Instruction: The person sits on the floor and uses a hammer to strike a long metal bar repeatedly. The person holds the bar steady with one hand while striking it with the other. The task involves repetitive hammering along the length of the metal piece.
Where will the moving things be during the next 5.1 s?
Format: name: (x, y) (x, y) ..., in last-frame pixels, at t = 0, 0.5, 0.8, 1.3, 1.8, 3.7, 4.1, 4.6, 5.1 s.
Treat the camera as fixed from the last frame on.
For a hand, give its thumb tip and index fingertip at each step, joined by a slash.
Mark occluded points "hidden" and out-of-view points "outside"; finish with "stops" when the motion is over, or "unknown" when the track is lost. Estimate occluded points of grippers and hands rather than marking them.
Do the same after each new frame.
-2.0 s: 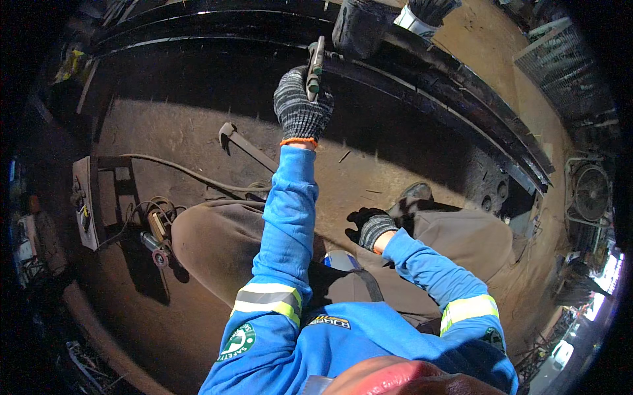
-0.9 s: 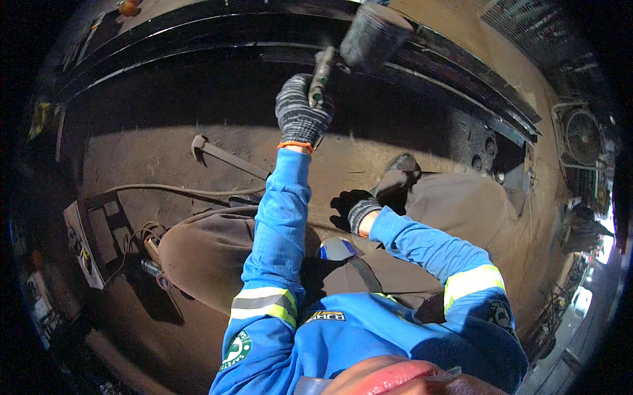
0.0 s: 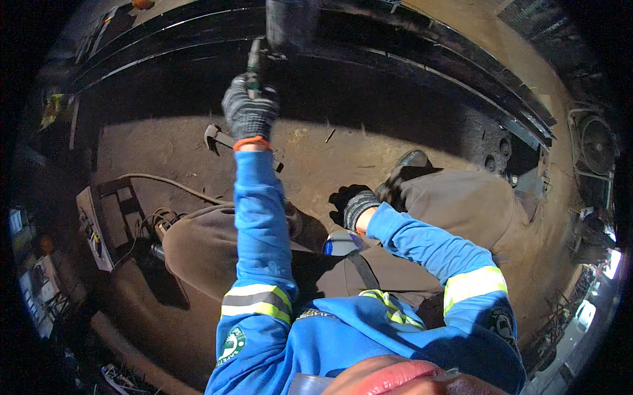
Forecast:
paint spray gun with cup: (275, 41) (227, 11) (296, 15) (303, 4) (214, 9) (326, 14) (346, 23) (247, 24) outside
left hand: (262, 85)/(255, 79) (191, 48)/(203, 36) (243, 44)/(255, 31) (263, 34)/(271, 26) (196, 50)/(199, 46) (280, 43)/(291, 31) (298, 57)/(312, 44) (224, 58)/(228, 54) (234, 31)/(235, 28)
right hand: (333, 213)/(335, 200) (288, 209)/(290, 203) (284, 214)/(284, 209) (284, 213)/(284, 206) (277, 210)/(278, 199) (301, 217)/(299, 210) (324, 224)/(321, 215) (318, 217)/(315, 209) (329, 216)/(326, 207)

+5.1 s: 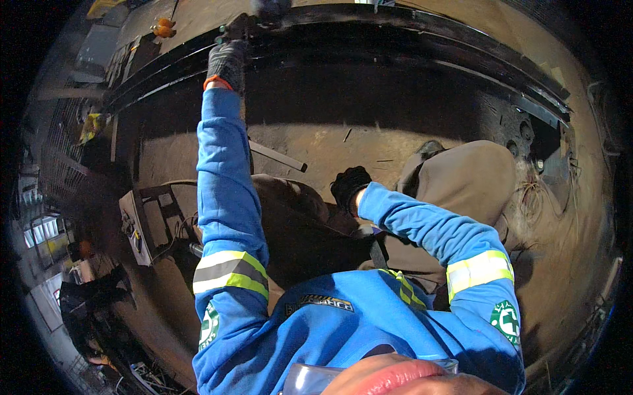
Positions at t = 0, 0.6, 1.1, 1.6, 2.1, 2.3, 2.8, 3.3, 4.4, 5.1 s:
paint spray gun with cup: (250, 22) (330, 3) (216, 30) (197, 38) (268, 16) (246, 28) (174, 62) (237, 32) (232, 6) (220, 40)
left hand: (242, 50)/(243, 47) (299, 30)/(308, 19) (203, 57)/(201, 61) (196, 64)/(197, 66) (234, 53)/(239, 47) (221, 64)/(224, 61) (175, 84)/(175, 93) (211, 74)/(217, 63) (219, 46)/(225, 38) (231, 80)/(227, 67)
right hand: (344, 199)/(342, 192) (346, 196)/(344, 192) (347, 189)/(347, 182) (361, 169)/(365, 150) (374, 165)/(378, 146) (375, 165)/(379, 145) (371, 161)/(377, 140) (411, 124)/(414, 102) (458, 49)/(446, 16) (455, 54)/(450, 26)

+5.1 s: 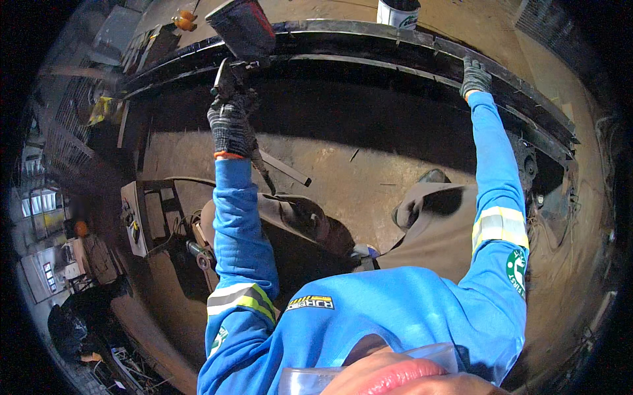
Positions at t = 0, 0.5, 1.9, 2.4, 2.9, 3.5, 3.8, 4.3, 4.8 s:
paint spray gun with cup: (237, 51) (243, 59) (344, 65) (308, 58) (419, 93) (379, 67) (386, 71) (428, 90) (322, 48)
left hand: (244, 94)/(241, 80) (250, 82)/(247, 73) (328, 97)/(318, 91) (306, 94)/(291, 86) (381, 115)/(378, 98) (358, 99)/(347, 89) (363, 98)/(355, 89) (389, 105)/(386, 92) (298, 66)/(300, 56)
right hand: (468, 84)/(466, 55) (443, 110)/(447, 74) (462, 165)/(472, 147) (459, 163)/(469, 145) (461, 165)/(482, 155) (460, 165)/(471, 151) (460, 167)/(471, 152) (462, 168)/(479, 156) (453, 162)/(462, 145)

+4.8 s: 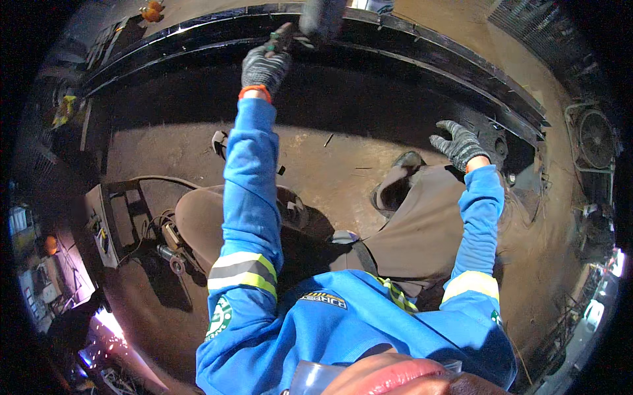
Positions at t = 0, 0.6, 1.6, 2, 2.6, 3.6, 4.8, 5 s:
paint spray gun with cup: (304, 30) (247, 12) (340, 11) (256, 15) (249, 14) (204, 23) (174, 23) (160, 24)
left hand: (278, 47)/(279, 38) (234, 38)/(235, 37) (292, 26)/(299, 18) (224, 41)/(229, 36) (223, 35)/(225, 28) (186, 52)/(185, 50) (158, 61)/(161, 57) (146, 62)/(149, 57)
right hand: (434, 139)/(441, 125) (430, 137)/(438, 121) (416, 131)/(424, 113) (413, 131)/(422, 114) (416, 133)/(425, 114) (418, 134)/(426, 117) (424, 136)/(429, 120) (424, 136)/(429, 120)

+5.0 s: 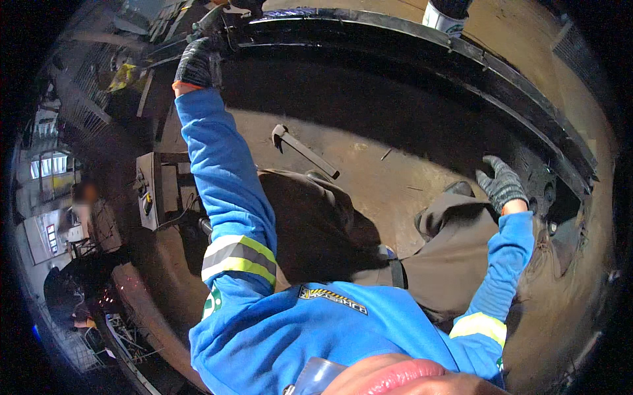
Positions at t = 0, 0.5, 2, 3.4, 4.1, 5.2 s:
paint spray gun with cup: (228, 14) (218, 23) (240, 8) (472, 71) (353, 20) (477, 83)
left hand: (212, 49)/(215, 45) (196, 55)/(200, 48) (211, 41)/(216, 33) (432, 86)/(429, 72) (336, 49)/(328, 48) (428, 100)/(430, 80)
right hand: (480, 175)/(488, 158) (482, 181)/(490, 165) (479, 167)/(484, 151) (477, 176)/(484, 164) (463, 165)/(472, 150) (472, 177)/(477, 167)

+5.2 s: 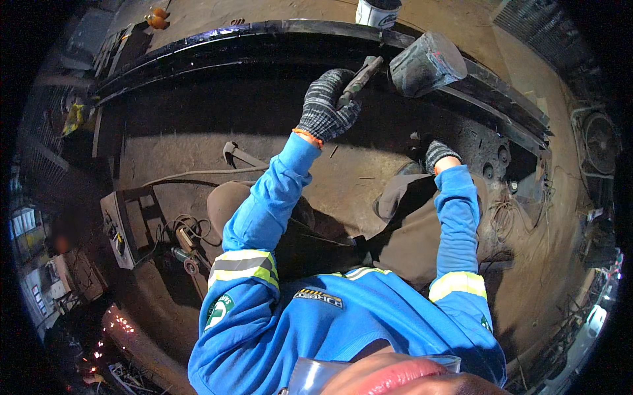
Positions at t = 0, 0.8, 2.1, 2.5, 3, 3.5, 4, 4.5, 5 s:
paint spray gun with cup: (398, 71) (230, 26) (332, 32) (282, 27) (361, 42) (390, 39) (293, 25) (267, 27) (384, 39)
left hand: (351, 98)/(350, 78) (222, 49)/(220, 46) (282, 56)/(289, 46) (260, 45)/(256, 42) (323, 50)/(322, 43) (345, 49)/(354, 34) (277, 44)/(275, 33) (246, 47)/(249, 43) (333, 42)/(337, 36)
right hand: (414, 155)/(418, 145) (402, 148)/(410, 132) (408, 144)/(406, 130) (403, 148)/(410, 132) (411, 141)/(411, 132) (408, 150)/(410, 139) (405, 148)/(413, 131) (409, 150)/(418, 133) (403, 148)/(405, 141)

